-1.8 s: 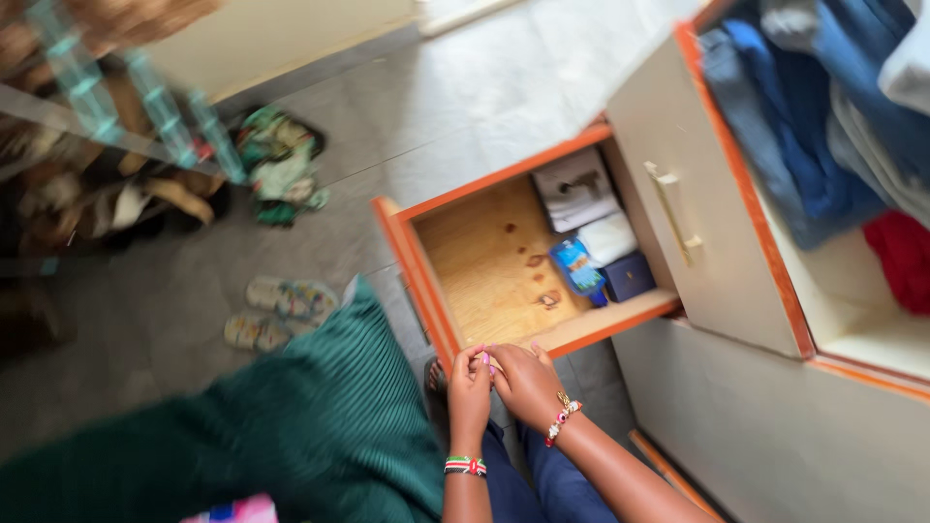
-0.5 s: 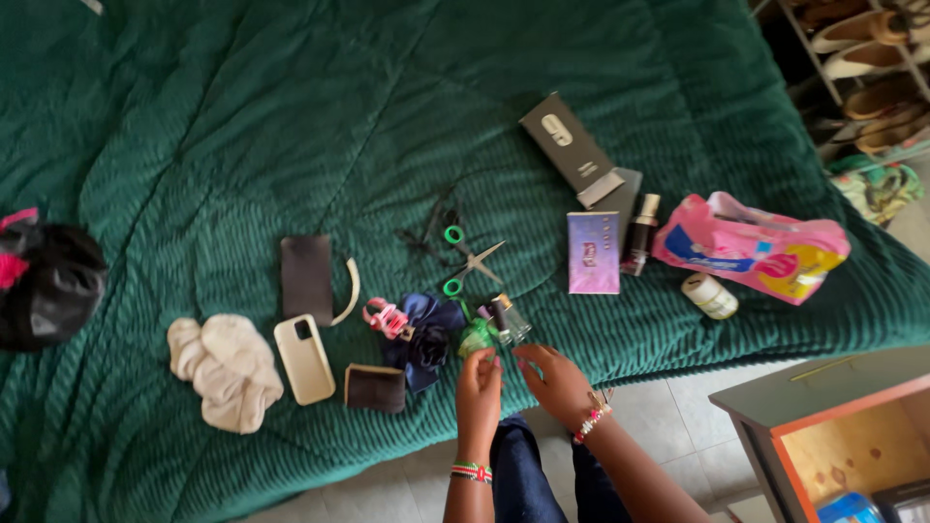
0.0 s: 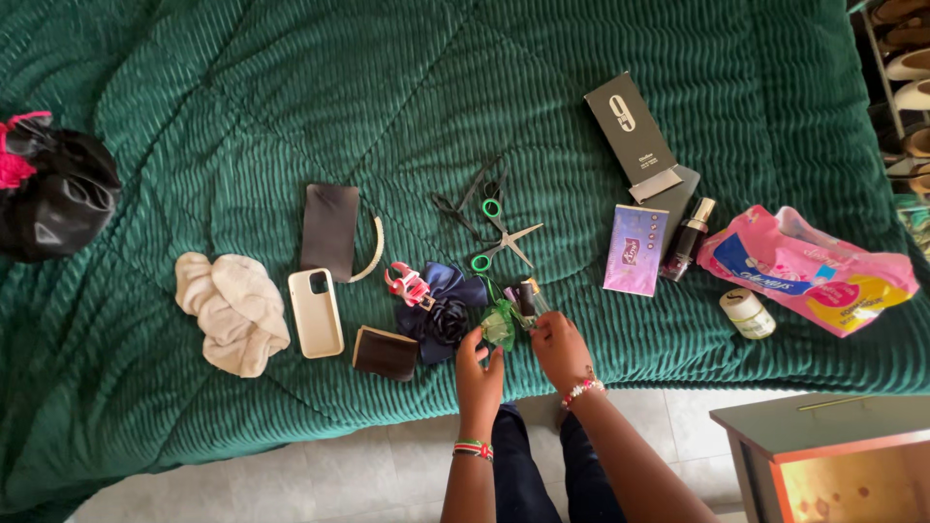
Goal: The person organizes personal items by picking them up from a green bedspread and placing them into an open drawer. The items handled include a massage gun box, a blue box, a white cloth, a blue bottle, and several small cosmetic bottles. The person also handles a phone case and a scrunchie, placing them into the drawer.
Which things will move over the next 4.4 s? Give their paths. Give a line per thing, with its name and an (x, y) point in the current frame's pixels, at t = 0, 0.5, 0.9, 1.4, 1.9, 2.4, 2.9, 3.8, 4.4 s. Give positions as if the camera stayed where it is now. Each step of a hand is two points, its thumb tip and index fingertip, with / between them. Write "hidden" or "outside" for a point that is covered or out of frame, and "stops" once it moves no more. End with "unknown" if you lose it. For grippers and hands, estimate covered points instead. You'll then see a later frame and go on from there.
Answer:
black thread spool: (525, 299) (525, 299) (516, 277) (517, 289) (449, 318) (444, 324) (551, 304) (796, 433) (879, 456)
bunch of small perfume vials: (533, 305) (533, 305) (531, 287) (543, 292) (623, 284) (606, 326) (654, 373) outside outside
small green mesh pouch: (498, 325) (511, 303) (510, 310) (508, 318) (506, 326) (506, 326) hidden hidden hidden
left hand: (499, 347)/(480, 329) (503, 297)/(490, 283) (524, 285)/(509, 277) (522, 291)/(506, 295) (453, 325)/(449, 316) (435, 336)/(442, 307) (587, 315)/(581, 289) outside outside
right hand: (538, 327)/(541, 322) (557, 298)/(562, 281) (521, 317)/(541, 279) (537, 304)/(554, 291) (598, 296)/(592, 285) (613, 320)/(595, 321) (702, 362)/(674, 364) outside outside

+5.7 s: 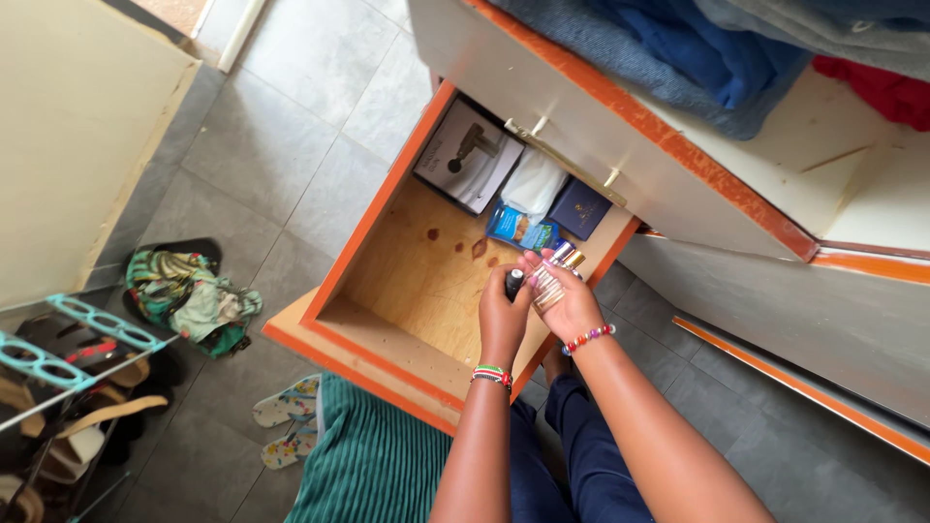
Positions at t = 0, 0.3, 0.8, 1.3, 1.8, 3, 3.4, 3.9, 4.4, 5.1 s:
black thread spool: (513, 282) (528, 257) (536, 254) (501, 277) (504, 278) (509, 276) (486, 290) (464, 391) (506, 491) outside
bunch of small perfume vials: (554, 273) (556, 251) (562, 240) (524, 261) (524, 265) (526, 263) (538, 261) stops
left hand: (533, 285)/(521, 271) (539, 263)/(535, 243) (556, 259)/(552, 246) (520, 275)/(518, 268) (516, 278)/(511, 269) (512, 282)/(509, 258) (495, 289)/(491, 282) (480, 379)/(482, 377) (535, 508)/(509, 467) unknown
right hand: (549, 265)/(544, 252) (556, 240)/(547, 231) (560, 236)/(552, 237) (521, 257)/(514, 266) (522, 274)/(547, 259) (515, 286)/(528, 266) (513, 315)/(518, 296) (509, 368)/(499, 343) (557, 468)/(531, 450) unknown

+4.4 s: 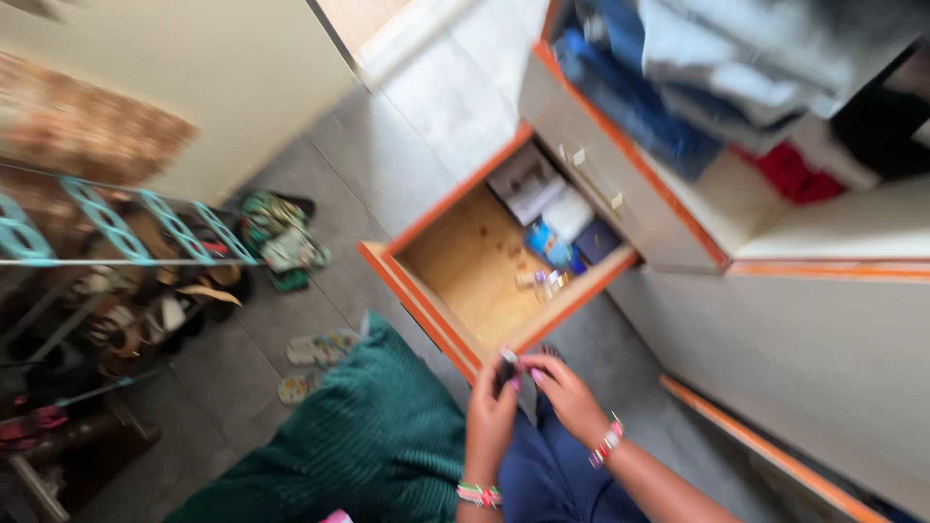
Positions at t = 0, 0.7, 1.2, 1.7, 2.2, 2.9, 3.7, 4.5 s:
black thread spool: (504, 370) (695, 465) outside outside hidden hidden hidden hidden
left hand: (518, 385)/(511, 358) outside outside outside unknown
right hand: (539, 377)/(525, 365) (755, 454)/(711, 433) outside unknown

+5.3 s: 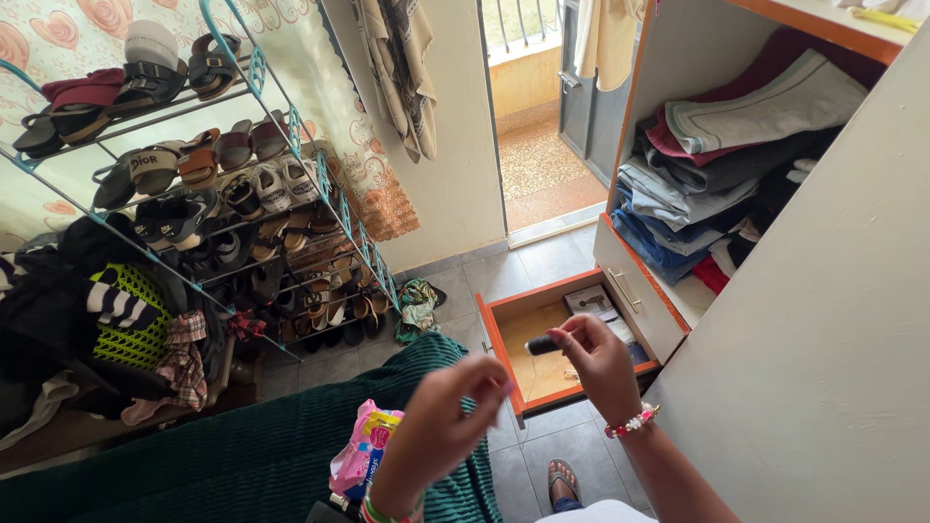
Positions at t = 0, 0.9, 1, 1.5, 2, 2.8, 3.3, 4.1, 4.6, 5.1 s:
black thread spool: (543, 344) (577, 327) (572, 322) (563, 314) (557, 320) (558, 324) (549, 324) (543, 360) (551, 351) (543, 337)
left hand: (509, 390)/(505, 393) (534, 375)/(531, 380) (552, 389)/(548, 392) (555, 394)/(553, 397) (538, 373)/(536, 364) (482, 413)/(468, 413) (578, 365)/(564, 336) (527, 340)/(517, 341) (523, 347)/(527, 349) (539, 383)/(542, 388)
right hand: (554, 335)/(560, 335) (604, 324)/(583, 332) (599, 320)/(583, 322) (589, 312)/(583, 313) (580, 320)/(584, 318) (580, 323)/(583, 321) (572, 320)/(577, 320) (554, 346)/(552, 344) (572, 349)/(562, 341) (569, 339)/(565, 329)

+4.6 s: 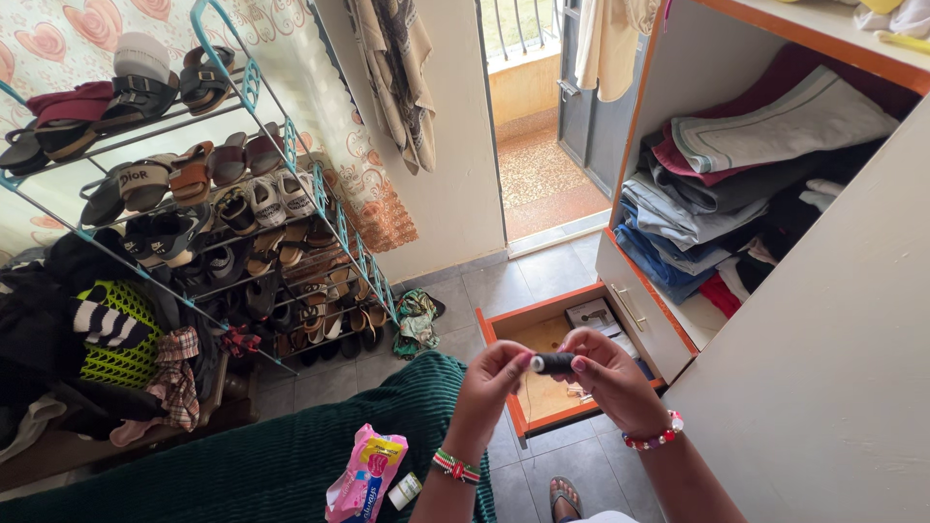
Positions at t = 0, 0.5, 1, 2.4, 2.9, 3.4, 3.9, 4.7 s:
black thread spool: (554, 363) (545, 349) (538, 352) (538, 371) (552, 333) (547, 339) (541, 351) (537, 361)
left hand: (525, 359)/(529, 361) (541, 394)/(544, 398) (545, 384)/(541, 380) (534, 379)/(540, 372) (549, 386)/(556, 391) (535, 374)/(519, 352) (558, 372)/(550, 365) (523, 357)/(522, 343)
right hand: (575, 361)/(565, 353) (572, 351)/(567, 341) (559, 354)/(561, 345) (562, 365)/(557, 352) (576, 338)/(575, 328) (570, 341)/(569, 331) (563, 350)/(558, 341) (559, 353)/(551, 345)

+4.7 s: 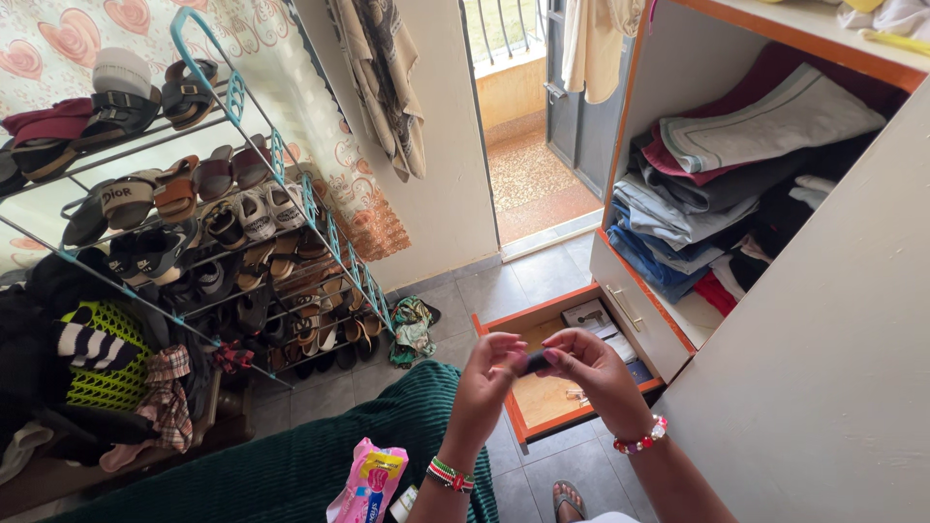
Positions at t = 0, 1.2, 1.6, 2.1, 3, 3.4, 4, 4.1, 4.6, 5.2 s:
black thread spool: (533, 362) (539, 343) (521, 385) (544, 331) (530, 369) (531, 344) (526, 387) (529, 373) (532, 351) (524, 380)
left hand: (519, 358)/(518, 343) (543, 369)/(533, 375) (525, 349)/(519, 349) (533, 365)/(546, 374) (513, 349)/(518, 352) (540, 368)/(530, 373) (514, 377)/(520, 381) (516, 376)/(526, 382) (498, 353)/(497, 362) (535, 393)/(534, 387)
right hand: (555, 353)/(547, 345) (544, 355)/(550, 334) (536, 390)/(529, 368) (558, 344)/(555, 330) (547, 376)/(540, 351) (547, 358)/(548, 336) (545, 393)/(546, 356) (547, 382)/(550, 351) (545, 365)/(550, 347) (539, 391)/(545, 369)

